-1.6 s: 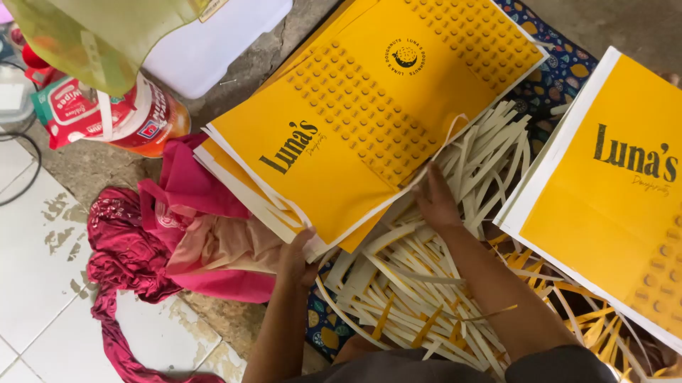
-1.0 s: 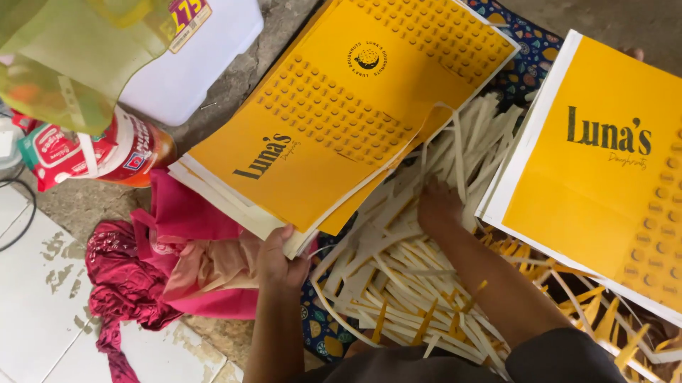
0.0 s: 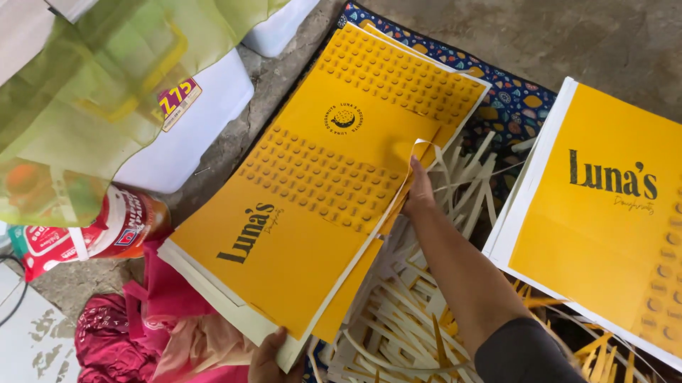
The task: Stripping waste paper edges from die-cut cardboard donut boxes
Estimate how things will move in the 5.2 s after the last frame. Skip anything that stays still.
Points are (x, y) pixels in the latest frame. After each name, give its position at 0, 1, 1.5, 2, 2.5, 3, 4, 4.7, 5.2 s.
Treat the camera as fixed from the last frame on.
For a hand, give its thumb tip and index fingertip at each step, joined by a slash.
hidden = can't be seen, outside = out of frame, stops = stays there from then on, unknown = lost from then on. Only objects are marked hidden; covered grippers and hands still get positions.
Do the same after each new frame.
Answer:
stack of yellow die-cut box sheets: (318, 179) (310, 209) (306, 203) (541, 226) outside outside outside outside (681, 264)
yellow Luna's box sheet: hidden hidden hidden hidden (349, 207) (349, 207) (349, 207) (349, 207) (322, 196)
right hand: (413, 157)/(394, 162) (423, 191)/(412, 179) (378, 183)/(397, 171) outside outside outside outside outside unknown

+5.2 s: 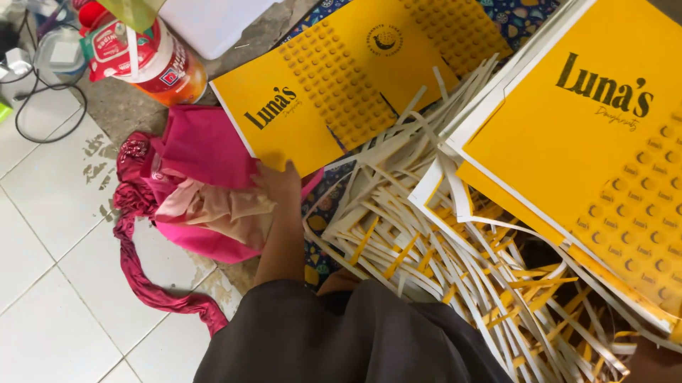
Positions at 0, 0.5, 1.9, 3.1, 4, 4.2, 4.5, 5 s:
stack of yellow die-cut box sheets: (635, 175) (623, 171) (647, 214) stops
yellow Luna's box sheet: (341, 85) (371, 74) (369, 69) stops
left hand: (289, 161)/(255, 162) (311, 154)/(284, 150) (412, 180)/(410, 141) (545, 222)/(569, 200) (553, 250)/(571, 233) (560, 267)/(582, 217) (535, 277)/(593, 217) (517, 251)/(584, 213)

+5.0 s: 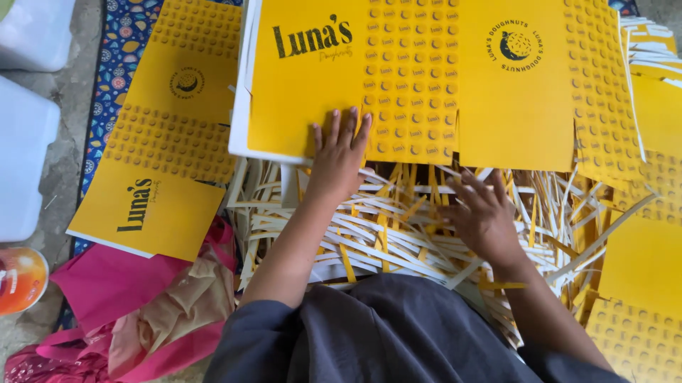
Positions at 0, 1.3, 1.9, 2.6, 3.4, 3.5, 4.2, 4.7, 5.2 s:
yellow Luna's box sheet: (442, 80) (415, 64) (414, 60) (421, 80) (428, 75) (415, 81) (394, 85) (372, 66) (364, 66)
white L-shaped waste strip: hidden (252, 124) (250, 191) hidden hidden hidden hidden hidden hidden
thin white waste strip: hidden hidden hidden hidden hidden hidden outside outside (652, 129)
left hand: (364, 174)/(367, 116) (266, 192)/(255, 175) (242, 244)/(232, 221) (232, 99)/(214, 88) (256, 122)/(232, 99) (311, 129)/(300, 101) (460, 138)/(462, 102) (360, 132)/(371, 98) (432, 131)/(428, 94)
right hand: (441, 217)/(442, 210) (396, 138)/(386, 103) (394, 118)/(392, 88) (410, 137)/(397, 122) (385, 128)/(378, 110) (372, 131)/(362, 107) (539, 202)/(535, 193) (609, 217)/(612, 217) (524, 192)/(521, 201)

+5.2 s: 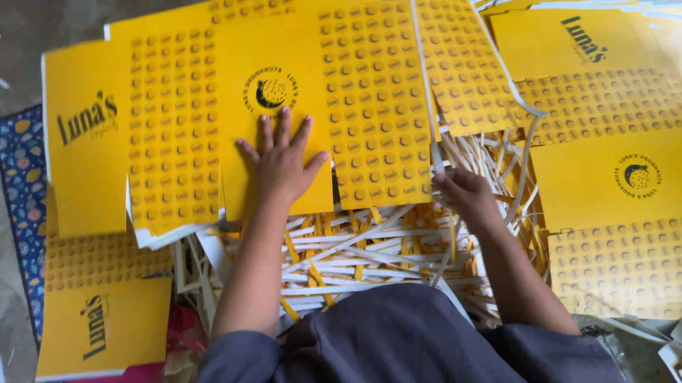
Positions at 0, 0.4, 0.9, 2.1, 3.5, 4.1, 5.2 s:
yellow Luna's box sheet: (240, 117) (238, 124) (257, 115) (294, 106) (656, 155) stops
yellow Luna's box sheet: hidden hidden hidden hidden (324, 78) (333, 91) (334, 100)
thin white waste strip: (433, 128) (429, 196) (471, 214) hidden hidden hidden hidden
left hand: (324, 154)/(307, 120) (317, 173)/(307, 132) (313, 184)/(307, 142) (351, 157)/(336, 121) (355, 165)/(345, 129) (343, 176)/(343, 139) (276, 194)/(249, 172)
right hand: (433, 175)/(435, 182) (462, 220)/(459, 211) (454, 176)/(451, 186) (431, 171)/(437, 173) (637, 261)/outside (546, 145)/(560, 131) (377, 116)/(368, 87)

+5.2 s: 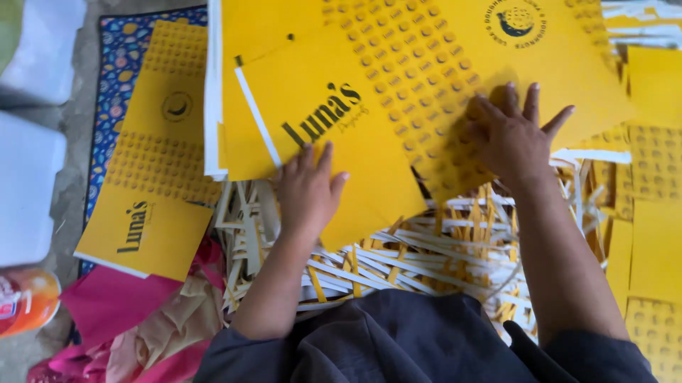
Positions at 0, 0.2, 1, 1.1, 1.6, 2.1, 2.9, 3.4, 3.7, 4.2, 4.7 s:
yellow Luna's box sheet: (437, 101) (444, 88) (398, 106) (396, 107) (391, 109) (390, 107) (397, 104) (394, 101) (395, 97) (367, 94) (368, 101)
left hand: (345, 172)/(327, 143) (350, 200)/(336, 169) (282, 187)/(284, 198) (283, 189)/(285, 197) (297, 194)/(300, 208) (294, 204)/(279, 220) (221, 113)/(231, 126) (240, 124)/(249, 131) (284, 197)/(283, 184) (243, 194)/(238, 185) (204, 203)/(194, 208)
right hand: (472, 130)/(473, 98) (437, 117)/(477, 80) (415, 127)/(426, 90) (413, 128)/(427, 90) (408, 130)/(421, 94) (408, 133)/(419, 99) (405, 132)/(415, 100) (405, 124)/(419, 93) (405, 117)/(421, 90) (399, 149)/(399, 136) (481, 198)/(475, 205)

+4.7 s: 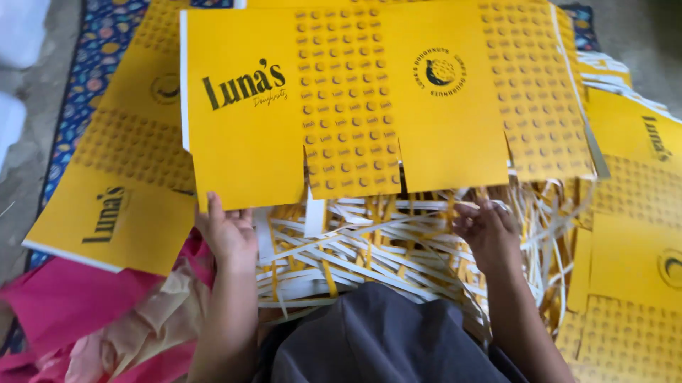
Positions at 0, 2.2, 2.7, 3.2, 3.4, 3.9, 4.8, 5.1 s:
yellow Luna's box sheet: (389, 101) hidden (370, 140) (385, 147) (350, 153) (367, 145) (360, 150) (364, 151)
thin white waste strip: hidden hidden hidden hidden (554, 197) (528, 242) (512, 251) hidden
left hand: (210, 187)/(195, 193) (227, 206)/(165, 210) (260, 175)/(242, 154) (320, 200)/(301, 161) (350, 217)/(337, 163) (362, 192)/(344, 145) stops

